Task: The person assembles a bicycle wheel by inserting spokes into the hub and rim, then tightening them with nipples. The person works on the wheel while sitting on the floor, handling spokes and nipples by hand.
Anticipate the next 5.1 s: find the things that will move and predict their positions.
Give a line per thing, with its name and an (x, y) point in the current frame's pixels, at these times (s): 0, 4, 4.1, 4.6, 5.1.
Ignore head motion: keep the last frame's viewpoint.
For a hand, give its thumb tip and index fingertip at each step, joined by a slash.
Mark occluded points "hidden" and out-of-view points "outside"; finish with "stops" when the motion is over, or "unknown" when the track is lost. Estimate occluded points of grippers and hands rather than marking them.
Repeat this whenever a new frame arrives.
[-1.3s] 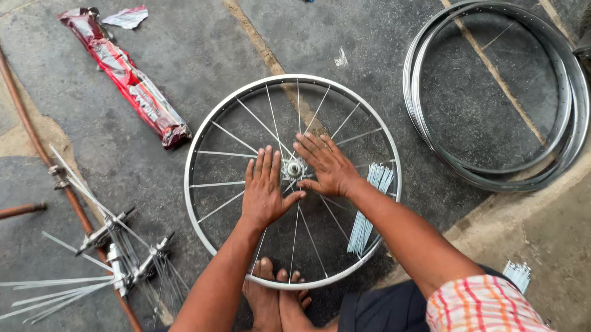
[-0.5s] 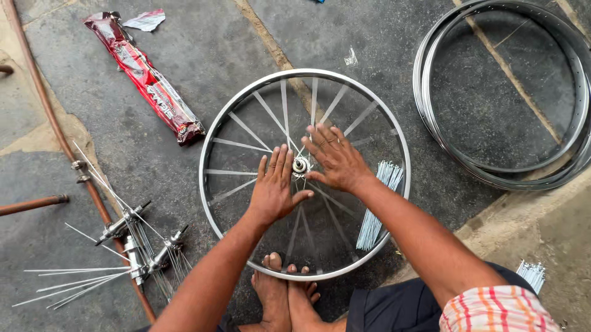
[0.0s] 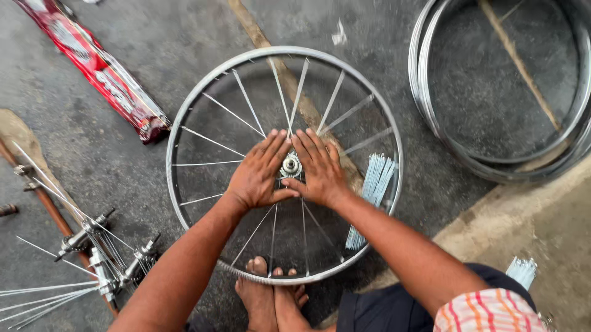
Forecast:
spoked bicycle wheel: (287, 166) hidden (341, 190) (333, 193) (335, 207)
right hand: (272, 178)/(288, 125) outside outside (498, 304)/(521, 311) (506, 305)/(508, 306)

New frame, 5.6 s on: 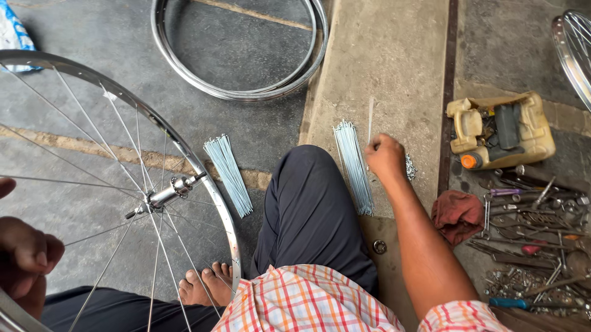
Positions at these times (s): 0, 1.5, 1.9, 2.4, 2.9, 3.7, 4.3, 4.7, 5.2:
spoked bicycle wheel: (152, 201) (103, 225) (107, 222) (150, 202) (142, 208) (117, 215) (145, 204) (126, 221) (172, 194)
thin metal spoke: (371, 124) (244, 148) (224, 156) (174, 184) (99, 188) hidden hidden hidden hidden
left hand: (29, 266)/(11, 184) outside/(1, 212) outside/(22, 197) (126, 196)/(141, 199) (17, 204)/(28, 191) outside/(40, 139) (123, 274)/(124, 236) (72, 224)/(36, 167) (92, 208)/(58, 172)
right hand: (367, 149)/(371, 148) (238, 149)/(237, 147) (230, 152)/(220, 157) (200, 170)/(184, 171) (195, 179)/(182, 175) (125, 188)/(145, 193) (189, 146)/(202, 158) (352, 166)/(361, 161) (358, 175)/(363, 174)

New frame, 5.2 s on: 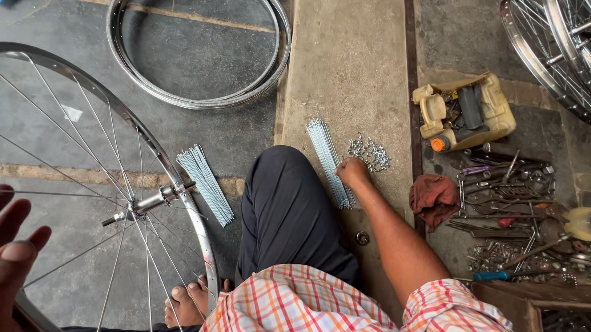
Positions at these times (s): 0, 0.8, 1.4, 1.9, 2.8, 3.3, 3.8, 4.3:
spoked bicycle wheel: (134, 210) (77, 229) (64, 235) (90, 216) (102, 220) (96, 225) stops
thin metal spoke: hidden (281, 78) outside outside (34, 275) (71, 263) (83, 260) (79, 271)
left hand: (39, 235)/(1, 201) (23, 239)/outside outside outside (39, 268)/(45, 258) (80, 254)/(88, 248) (98, 249)/(102, 249) (90, 258)/(101, 253)
right hand: (335, 170)/(340, 169) (282, 118)/(283, 112) (157, 166)/(153, 163) (151, 190)/(141, 193) (159, 194)/(155, 194) (156, 195)/(155, 194) (156, 198)/(157, 195) (157, 201)/(158, 196)

